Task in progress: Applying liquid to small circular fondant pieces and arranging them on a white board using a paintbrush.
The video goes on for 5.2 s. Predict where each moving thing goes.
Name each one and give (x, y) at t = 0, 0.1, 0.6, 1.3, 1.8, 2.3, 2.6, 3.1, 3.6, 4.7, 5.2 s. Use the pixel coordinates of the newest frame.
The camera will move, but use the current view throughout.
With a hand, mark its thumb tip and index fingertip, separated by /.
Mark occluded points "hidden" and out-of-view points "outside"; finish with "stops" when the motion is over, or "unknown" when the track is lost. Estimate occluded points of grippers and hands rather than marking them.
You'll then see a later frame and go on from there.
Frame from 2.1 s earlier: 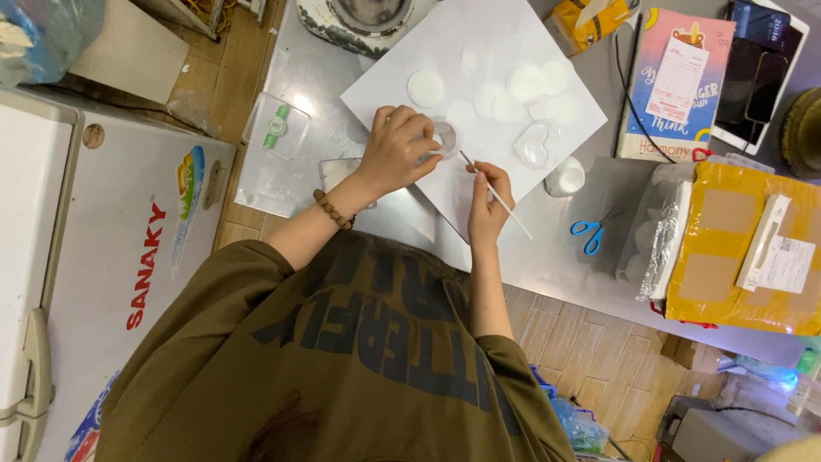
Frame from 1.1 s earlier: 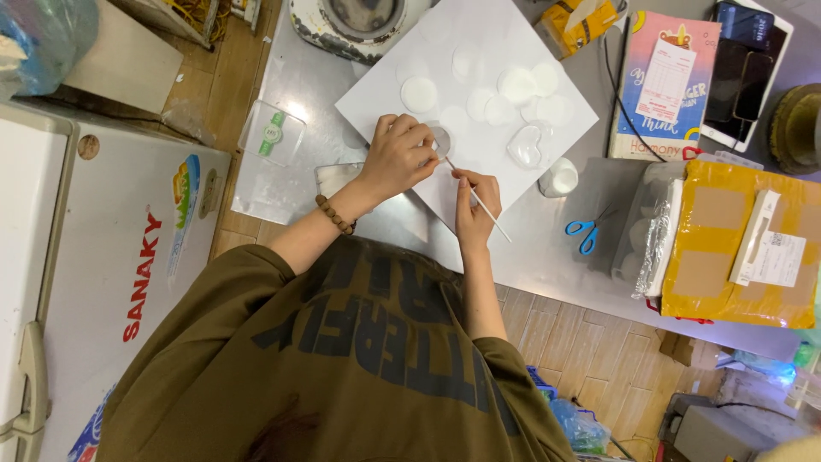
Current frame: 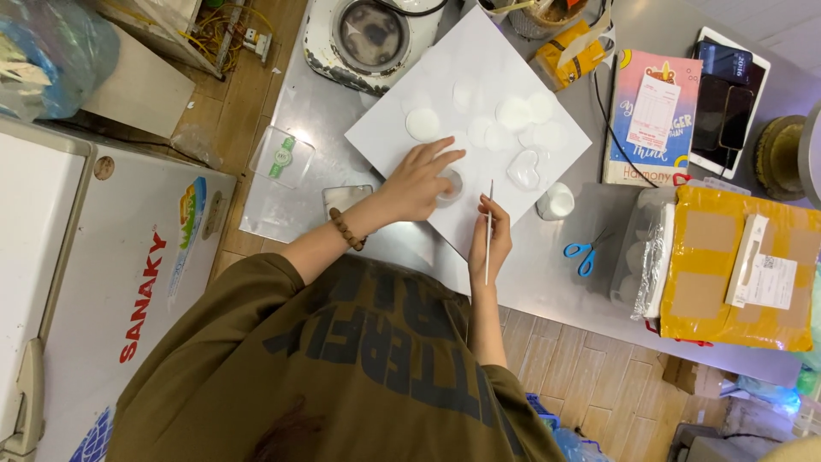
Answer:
thin white paintbrush: (489, 232) (489, 235) (487, 237) (489, 230) (493, 227) (494, 231) (494, 230) (492, 231) (494, 230) (503, 237) (506, 238)
white fondant disc: (422, 123) (422, 123) (422, 123) (422, 123) (410, 130) (414, 119) (414, 119) (414, 119) (414, 119) (414, 119) (438, 104)
thin white fondant disc: hidden hidden hidden hidden hidden hidden hidden hidden (328, 184) (398, 138) hidden
left hand: (431, 191)/(444, 192) (433, 197)/(447, 190) (455, 196)/(442, 180) (423, 119)/(419, 118) (401, 133)/(403, 120) (358, 156)/(351, 156) (348, 204)/(343, 195) (331, 197)/(332, 193) (324, 179)/(319, 177) (394, 158)/(388, 137) (423, 105)/(424, 99)
right hand: (481, 216)/(482, 201) (482, 219)/(482, 204) (481, 219)/(482, 206) (481, 213)/(484, 201) (483, 208)/(485, 198) (486, 211)/(486, 203) (486, 209)/(485, 202) (485, 208)/(485, 203) (487, 210)/(485, 204) (502, 213)/(497, 208) (502, 216)/(500, 208)

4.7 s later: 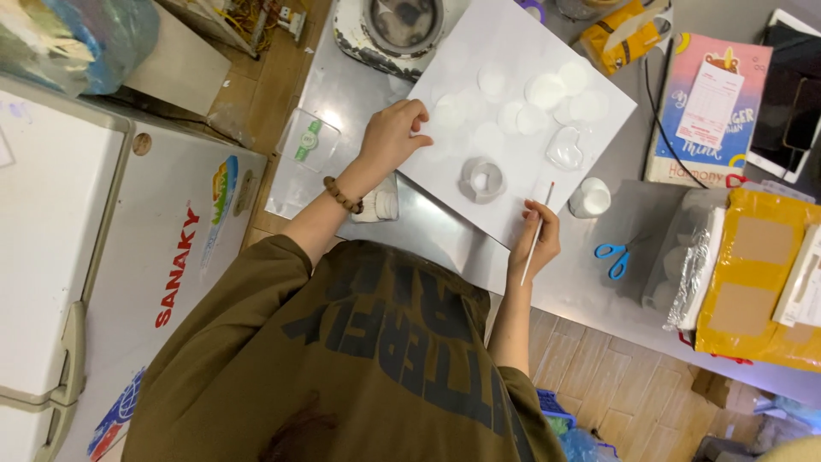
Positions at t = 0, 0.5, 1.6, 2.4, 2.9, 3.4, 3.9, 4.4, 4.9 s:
white fondant disc: (452, 109) (479, 89) (471, 85) stops
thin white fondant disc: hidden hidden hidden hidden hidden (357, 187) (433, 139) (429, 130) (428, 130)
left hand: (427, 145)/(424, 123) (462, 91)/(464, 84) (362, 179)/(356, 175) (349, 200)/(350, 195) (360, 195)/(353, 193) (347, 198)/(345, 194) (429, 141)/(398, 145) (431, 144)/(425, 128) (420, 130)/(436, 108)
right hand: (537, 209)/(532, 203) (538, 212)/(536, 203) (530, 207)/(526, 202) (529, 208)/(525, 201) (530, 210)/(525, 203) (529, 209)/(524, 203) (529, 210)/(524, 204) (520, 208)/(514, 202) (519, 206)/(518, 199)

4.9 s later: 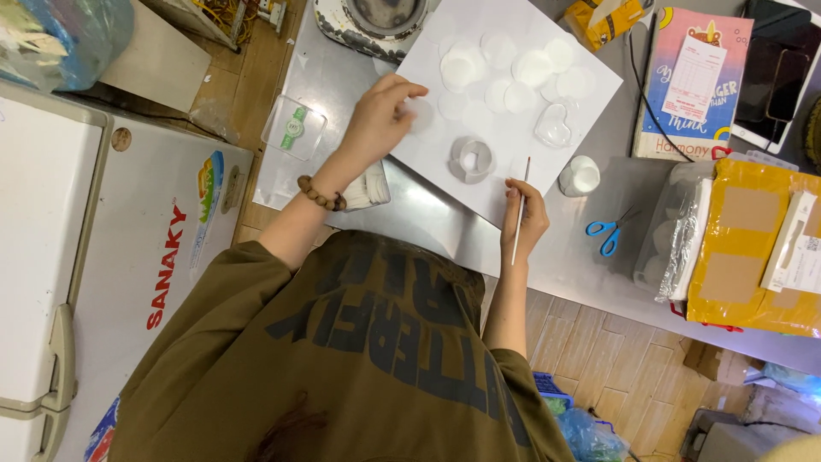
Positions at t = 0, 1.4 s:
thin white paintbrush: (520, 212) (503, 208)
thin white fondant disc: (417, 115) (466, 184)
left hand: (409, 116)/(424, 92) (459, 174)/(456, 175)
right hand: (513, 188)/(511, 182) (478, 183)/(500, 188)

